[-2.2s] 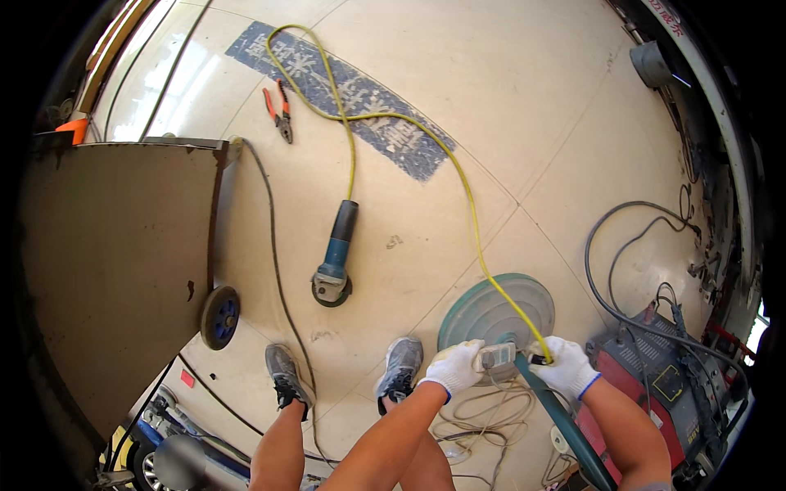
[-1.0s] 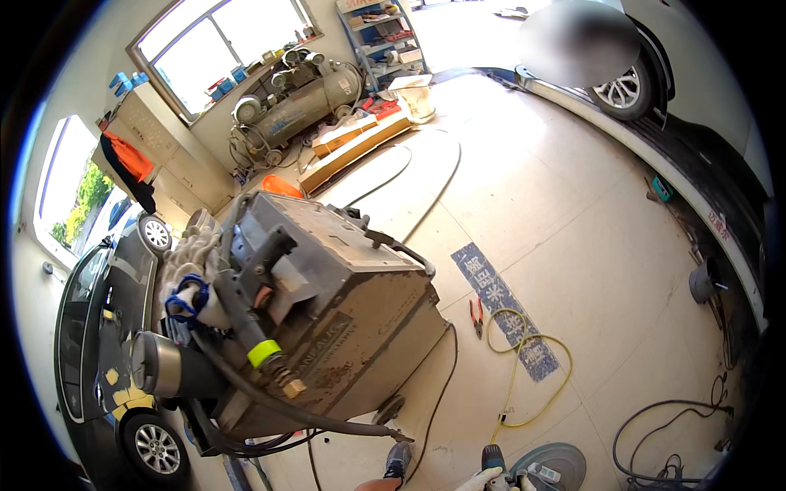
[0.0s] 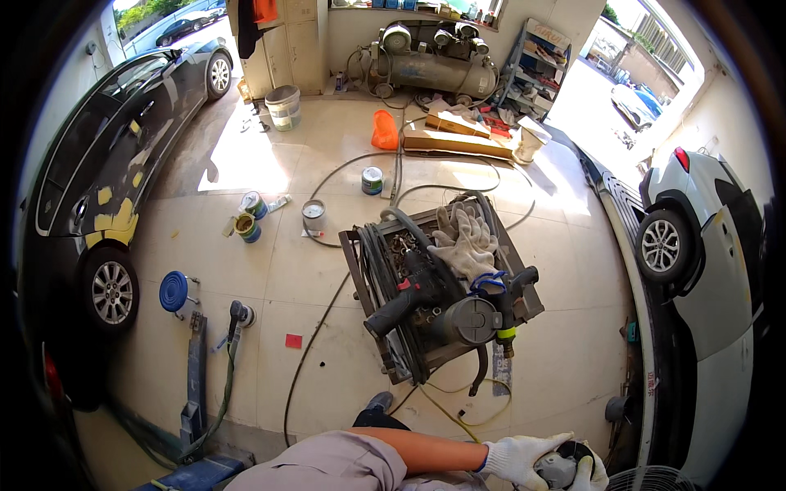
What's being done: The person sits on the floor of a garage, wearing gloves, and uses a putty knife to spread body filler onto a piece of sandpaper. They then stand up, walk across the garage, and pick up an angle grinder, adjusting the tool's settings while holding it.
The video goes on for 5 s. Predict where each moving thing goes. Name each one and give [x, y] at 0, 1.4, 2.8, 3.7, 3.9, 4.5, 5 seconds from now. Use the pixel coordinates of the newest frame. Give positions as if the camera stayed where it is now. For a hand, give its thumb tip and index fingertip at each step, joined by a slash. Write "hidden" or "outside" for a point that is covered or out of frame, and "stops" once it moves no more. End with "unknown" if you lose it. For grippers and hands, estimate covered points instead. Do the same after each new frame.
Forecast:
blue angle grinder: [555, 469] [476, 457] [514, 425] [513, 438] [513, 444] [516, 485] outside
bunch of dirty work gloves: [467, 245] [464, 238] [518, 170] [450, 256] stops
thin dark green cutting disc: [575, 457] [495, 451] [510, 426] [533, 433] [520, 427] hidden hidden
left hand: [543, 489]/[572, 437] [463, 476]/[484, 423] [492, 457]/[491, 406] [499, 457]/[518, 401] [491, 463]/[518, 408] outside/[523, 456] outside/[504, 472]
right hand: [587, 457]/[582, 446] [464, 270]/[489, 234] [570, 218]/[567, 205] [537, 412]/[529, 417] [530, 428]/[523, 435] [528, 475]/[511, 478] [496, 489]/[485, 488]

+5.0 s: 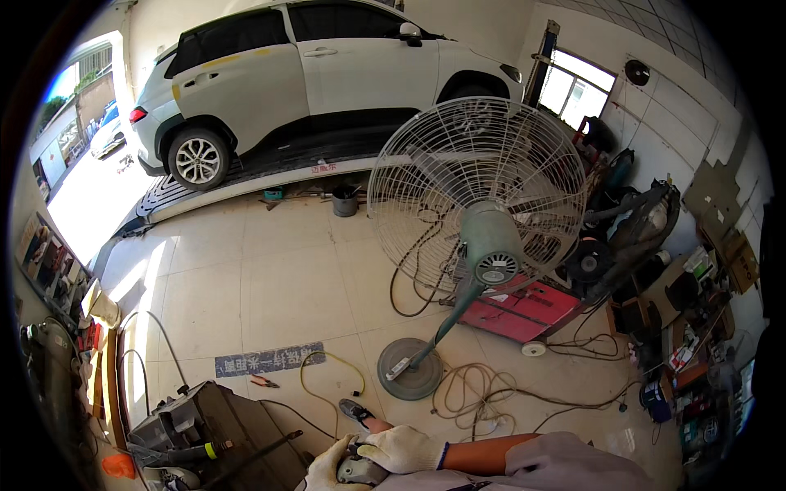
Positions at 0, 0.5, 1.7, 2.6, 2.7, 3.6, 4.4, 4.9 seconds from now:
blue angle grinder: [361, 469] [333, 461] [357, 455] [280, 437] [274, 451] [274, 470] stops
thin dark green cutting disc: hidden hidden [365, 437] [251, 414] [246, 428] [244, 448] [246, 446] [248, 444]
left hand: [372, 488]/[349, 437] [340, 476]/[314, 428] [376, 477]/[321, 423] [248, 444]/[265, 396] [243, 452]/[254, 407] [258, 453]/[254, 419] [271, 449]/[254, 424] [262, 454]/[259, 422]
right hand: [364, 453]/[371, 451] [337, 445]/[326, 433] [361, 435]/[359, 431] [249, 422]/[239, 407] [243, 437]/[229, 418] [247, 452]/[220, 442] [252, 445]/[228, 437] [245, 449]/[225, 441]

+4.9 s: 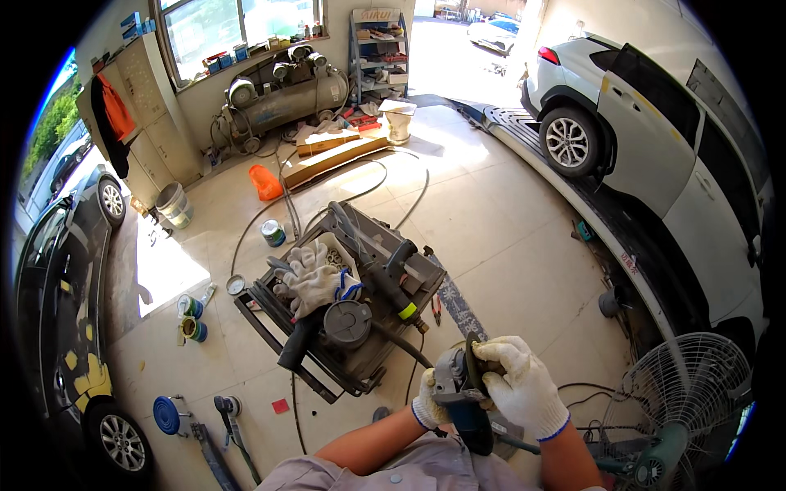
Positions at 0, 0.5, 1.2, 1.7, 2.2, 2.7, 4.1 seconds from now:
blue angle grinder: [463, 399] [463, 400] [459, 399] [463, 400] [461, 402] [445, 395] [541, 283]
thin dark green cutting disc: [475, 365] [478, 364] [469, 363] [479, 365] [480, 369] [430, 286] hidden
left hand: [461, 377]/[483, 358] [432, 364]/[482, 354] [427, 359]/[474, 352] [452, 376]/[484, 359] [439, 362]/[486, 355] [409, 365]/[461, 356] [530, 245]/[546, 228]
right hand: [486, 371]/[485, 350] [482, 372]/[487, 346] [486, 374]/[479, 349] [492, 370]/[489, 344] [475, 337]/[464, 332] [455, 269]/[453, 277] [517, 345]/[492, 361]

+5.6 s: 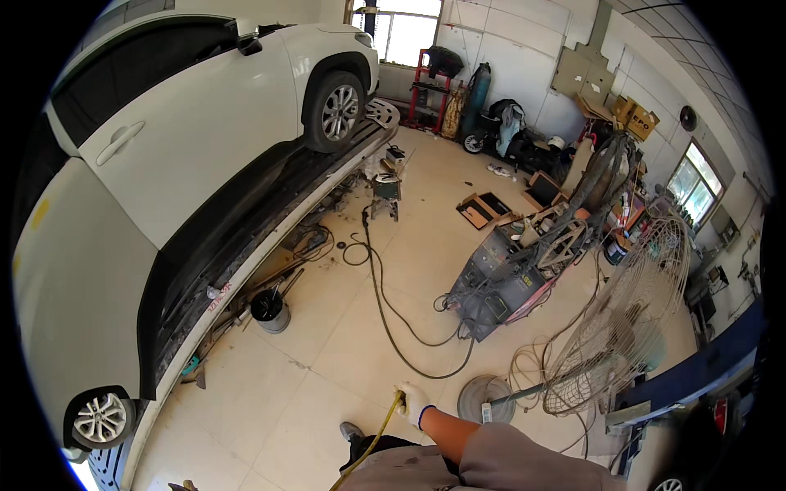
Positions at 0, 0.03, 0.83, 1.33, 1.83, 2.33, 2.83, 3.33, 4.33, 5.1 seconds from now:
blue angle grinder: hidden hidden [238, 233] [319, 196] [347, 183] [350, 175] [345, 180] [328, 188] [318, 230] [317, 238]
yellow power cord with plug: [375, 439] [371, 438] [378, 404] [381, 378] [396, 353] [389, 351] [393, 357] [394, 360] [378, 313] [378, 313]
gray grinding disc with metal center: [341, 244] [341, 244] [341, 244] [341, 244] [341, 244] [341, 244] [341, 244] [341, 244] [341, 244] [348, 227]
left hand: [208, 449]/[212, 418] [207, 437]/[212, 407] [249, 216]/[269, 207] [322, 186]/[340, 186] [341, 170]/[356, 173] [346, 165]/[360, 168] [335, 169]/[347, 172] [317, 179]/[331, 180] [313, 228]/[325, 230] [317, 237]/[329, 239]
right hand: [399, 382]/[396, 389] [398, 378]/[395, 386] [422, 350]/[418, 355] [431, 338]/[425, 342] [442, 305]/[439, 307] [438, 303]/[434, 304] [440, 299]/[435, 303] [436, 291]/[433, 296] [356, 251]/[361, 248] [353, 227]/[351, 231]

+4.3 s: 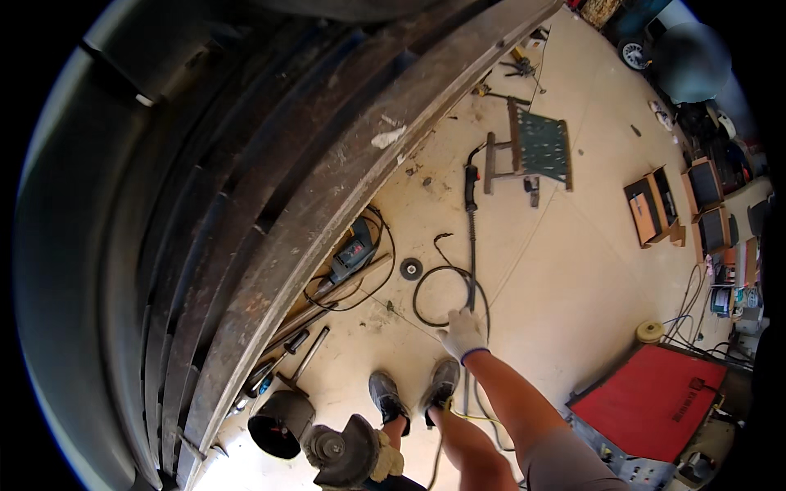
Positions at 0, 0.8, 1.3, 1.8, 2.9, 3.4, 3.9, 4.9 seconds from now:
blue angle grinder: [346, 460] [345, 429] outside outside hidden hidden hidden hidden
yellow power cord with plug: [467, 415] [467, 415] [467, 415] hidden hidden hidden hidden outside
gray grinding disc with metal center: [411, 269] [434, 281] [586, 390] [552, 489] hidden hidden hidden hidden
left hand: [329, 430]/[370, 432] [345, 399]/[380, 401] [445, 490]/[440, 465] outside unknown
right hand: [443, 332]/[456, 318] [447, 281]/[439, 286] [605, 393]/[585, 392] [561, 481]/[557, 486] outside outside outside outside

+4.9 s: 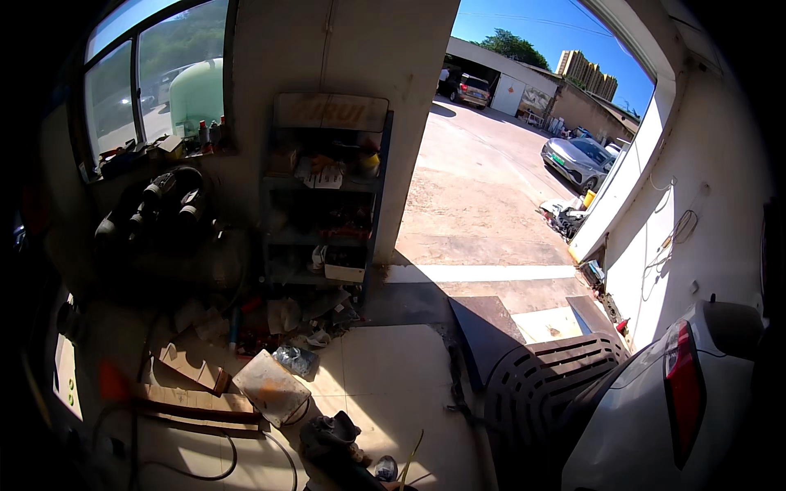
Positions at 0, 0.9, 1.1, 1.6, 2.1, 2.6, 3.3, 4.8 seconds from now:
blue angle grinder: [338, 452] [355, 341] [362, 337] [362, 329] [355, 328] [341, 323] [351, 361] [348, 362]
yellow power cord with plug: [411, 457] hidden hidden hidden hidden hidden [379, 379] [379, 379]
clear plastic bag with white label: [334, 313] [334, 313] [334, 313] [329, 309] [328, 333] stops
left hand: [302, 428]/[350, 429] [349, 342]/[361, 338] [345, 340]/[361, 336] [352, 335]/[365, 329] [342, 332]/[356, 326] [325, 326]/[340, 321] [332, 365]/[343, 364] [367, 336]/[366, 336]
right hand: outside [375, 333]/[378, 339] [365, 332]/[366, 334] [346, 320]/[343, 319] [348, 327]/[353, 329] [362, 343]/[362, 343] [350, 363]/[355, 370] [367, 343]/[371, 343]

